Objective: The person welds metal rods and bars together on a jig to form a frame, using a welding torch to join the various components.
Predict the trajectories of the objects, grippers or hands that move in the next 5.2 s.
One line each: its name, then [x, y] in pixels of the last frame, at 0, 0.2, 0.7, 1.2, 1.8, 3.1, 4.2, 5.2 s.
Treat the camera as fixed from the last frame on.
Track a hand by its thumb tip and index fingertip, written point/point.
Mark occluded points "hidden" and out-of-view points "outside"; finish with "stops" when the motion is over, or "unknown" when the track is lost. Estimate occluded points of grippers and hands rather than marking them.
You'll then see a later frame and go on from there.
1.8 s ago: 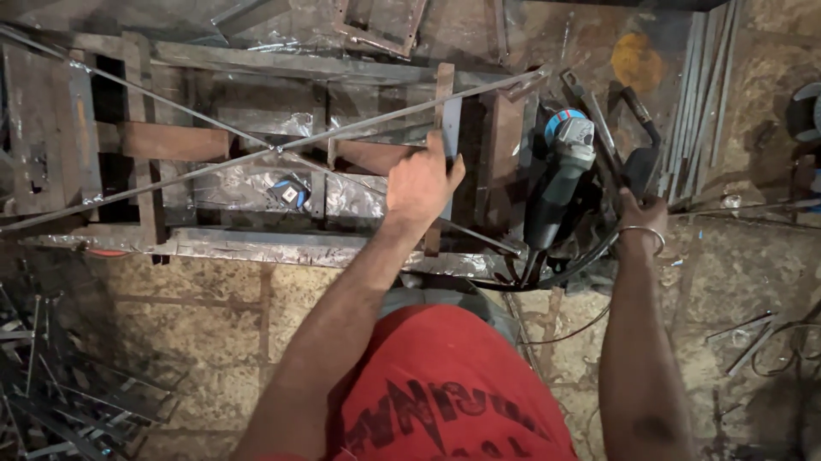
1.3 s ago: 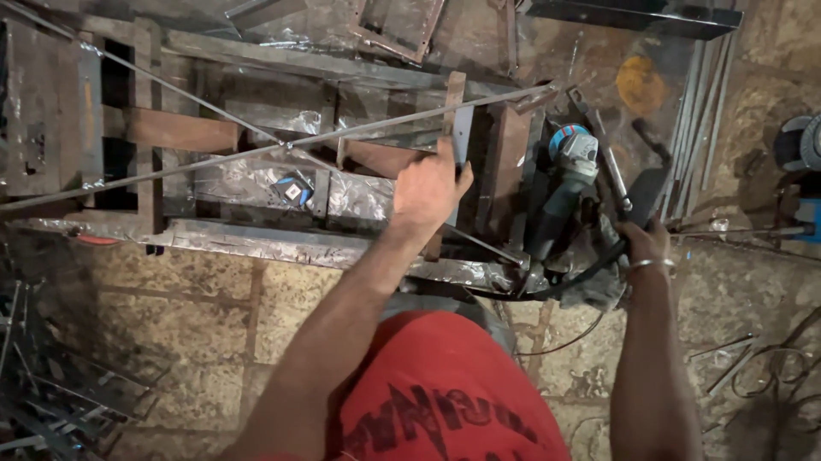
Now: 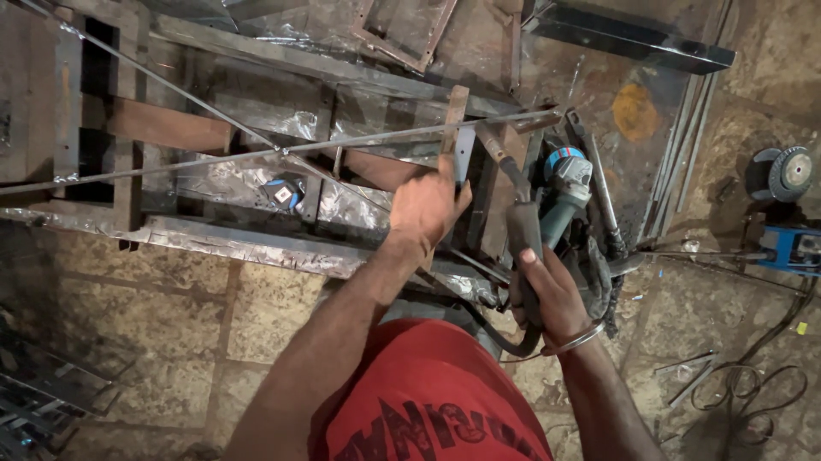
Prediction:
welding torch: [522, 220] [521, 220] [522, 216] [513, 216] [637, 212] [615, 284] stops
left hand: [468, 185]/[442, 170] [469, 187]/[444, 171] [472, 184]/[447, 169] [471, 185]/[449, 164] [466, 179]/[441, 162] [457, 178]/[450, 143] [428, 228]/[480, 198] [421, 229]/[482, 192]
right hand: [530, 250]/[514, 257] [529, 249]/[513, 256] [528, 248]/[512, 254] [516, 247]/[501, 248] [631, 238]/[622, 236] [453, 240]/[455, 238] [455, 232]/[442, 237] [453, 228]/[441, 233]

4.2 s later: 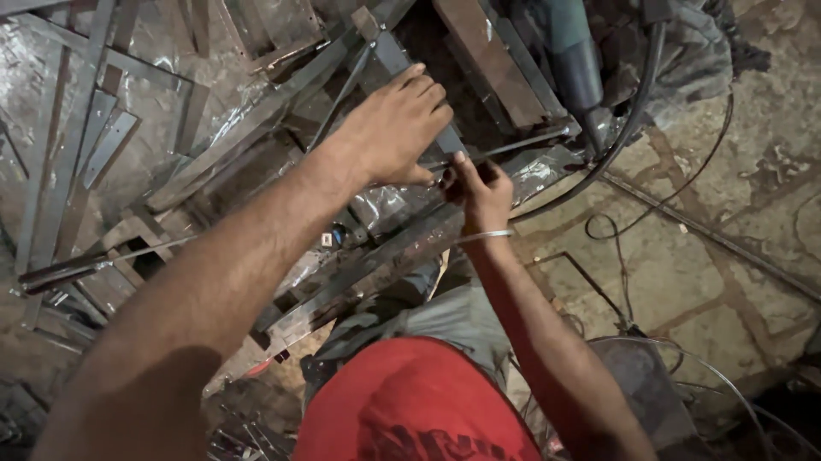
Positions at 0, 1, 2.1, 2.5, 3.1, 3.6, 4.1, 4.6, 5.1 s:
right hand: [462, 154]/[459, 168] [454, 154]/[453, 167] [450, 161]/[449, 168] [467, 154]/[455, 164] [466, 159]/[452, 170] [451, 161]/[451, 169] stops

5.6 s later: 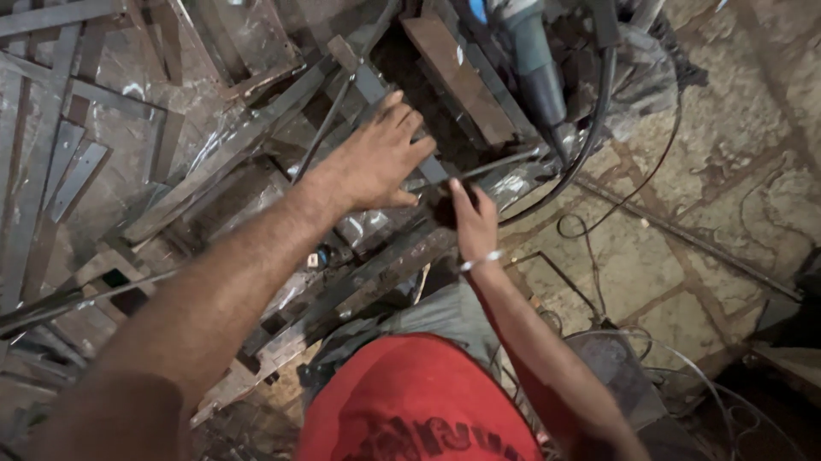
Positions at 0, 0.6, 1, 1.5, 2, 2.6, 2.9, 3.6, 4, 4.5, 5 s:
welding torch: [603, 22] outside [630, 48] [530, 261] [511, 257] [521, 292] [499, 283] [500, 280] [503, 276] [536, 263] [564, 242]
short gray flat bar with holes: [400, 123] [397, 116] [398, 124] [407, 130] [402, 129] [407, 131] [404, 129] hidden hidden [403, 122] [345, 165]
left hand: [411, 203]/[423, 143] [408, 203]/[422, 146] [416, 211]/[429, 153] [423, 211]/[438, 156] [429, 215]/[441, 154] [428, 213]/[440, 159] [432, 216]/[439, 158] [444, 175]/[454, 149] [437, 170]/[453, 150] [435, 205]/[447, 145] [437, 250]/[429, 202]
right hand: [458, 182]/[449, 194] [589, 22]/outside [629, 104]/[644, 71] [557, 315]/[549, 310] [538, 307]/[535, 307] [558, 350]/[546, 357] [539, 336]/[526, 337] [540, 331]/[529, 326] [543, 325]/[533, 327] [580, 310]/[565, 307] [611, 265]/[605, 274]

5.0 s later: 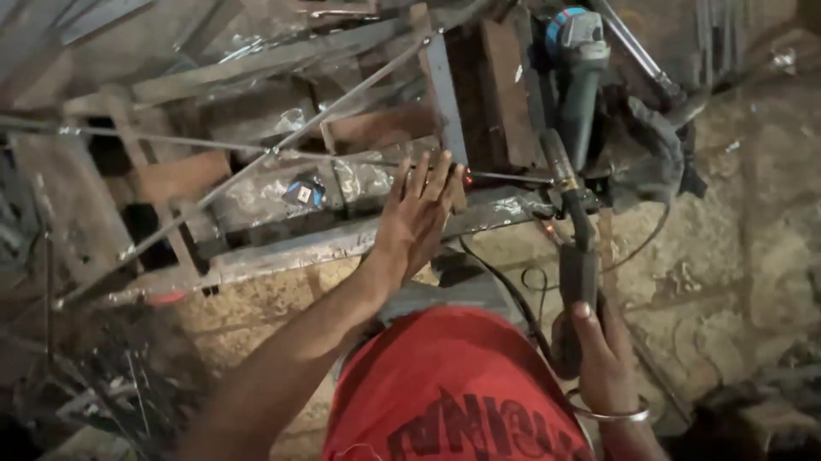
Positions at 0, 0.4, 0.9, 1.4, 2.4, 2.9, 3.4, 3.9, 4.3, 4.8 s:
welding torch: [579, 269] [572, 244] [567, 215] [571, 204] [595, 187] [588, 203] [573, 203] [579, 190] [567, 192] [579, 197]
left hand: [437, 215]/[456, 169] [442, 206]/[442, 162] [442, 190]/[432, 147] [419, 177]/[408, 137] [455, 178]/[450, 132] [459, 198]/[447, 183] [549, 232]/[551, 217] [558, 236]/[569, 227] stops
right hand: [585, 301]/[570, 304] [592, 279]/[585, 261] [585, 248]/[578, 230] [581, 235]/[580, 203] [610, 217]/[604, 219] [612, 235]/[602, 230] [594, 233]/[592, 236] [598, 223]/[592, 225] [593, 220]/[590, 213] [604, 228]/[599, 235]

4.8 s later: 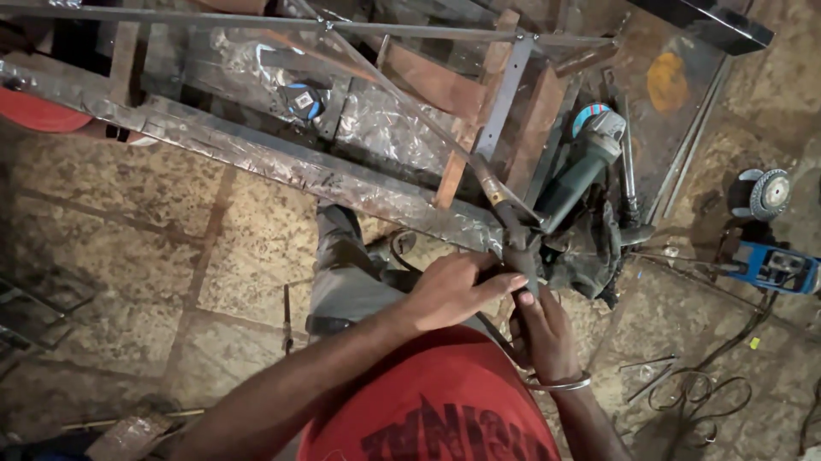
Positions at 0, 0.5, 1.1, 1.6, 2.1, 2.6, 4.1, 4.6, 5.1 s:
welding torch: [520, 260] [523, 260] [525, 262] [529, 265] [532, 264] [530, 265] [531, 272] stops
left hand: [521, 283]/[508, 276] [522, 284]/[501, 286] [522, 284]/[507, 287] [528, 291]/[523, 284] [533, 288]/[518, 281] [531, 291]/[521, 283] [534, 296]/[530, 279] [533, 294]/[525, 285] [532, 297]/[527, 288]
right hand: [527, 293]/[514, 295] [527, 291]/[513, 282] [531, 295]/[517, 295] [539, 299]/[523, 290] [538, 297]/[524, 281] [541, 298]/[524, 300] [544, 304]/[527, 300] [545, 303]/[528, 304] [544, 302]/[523, 296]

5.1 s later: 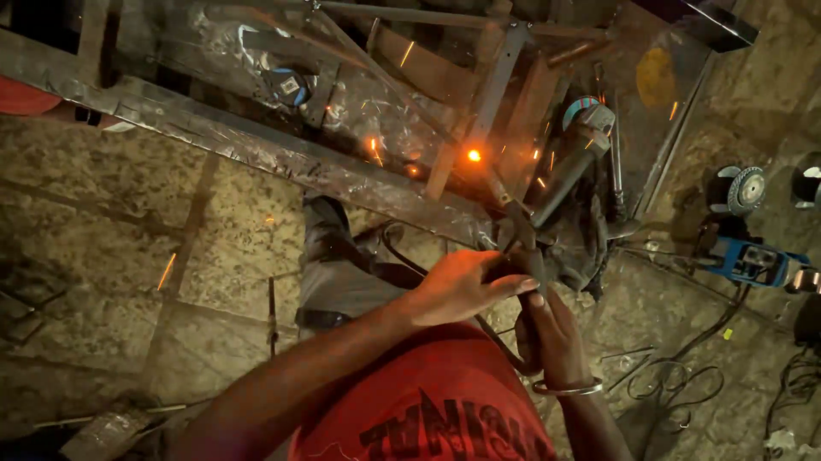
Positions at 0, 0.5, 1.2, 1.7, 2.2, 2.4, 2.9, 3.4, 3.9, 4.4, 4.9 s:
welding torch: [526, 261] [524, 261] [553, 255] [531, 262] [523, 250] [520, 250] stops
left hand: [528, 285]/[521, 277] [525, 287]/[511, 279] [514, 271]/[493, 267] [498, 205]/[459, 182] [520, 235]/[451, 224] [520, 235]/[450, 229] [522, 230]/[458, 226] [515, 237]/[452, 223] stops
right hand: [538, 291]/[517, 286] [532, 293]/[517, 297] [562, 283]/[539, 297] [539, 289]/[521, 291] [534, 275]/[514, 287] [532, 276]/[510, 285] [528, 280]/[507, 284] [524, 281]/[502, 280] [526, 277]/[502, 278] [527, 278]/[506, 270] [526, 277]/[503, 279]

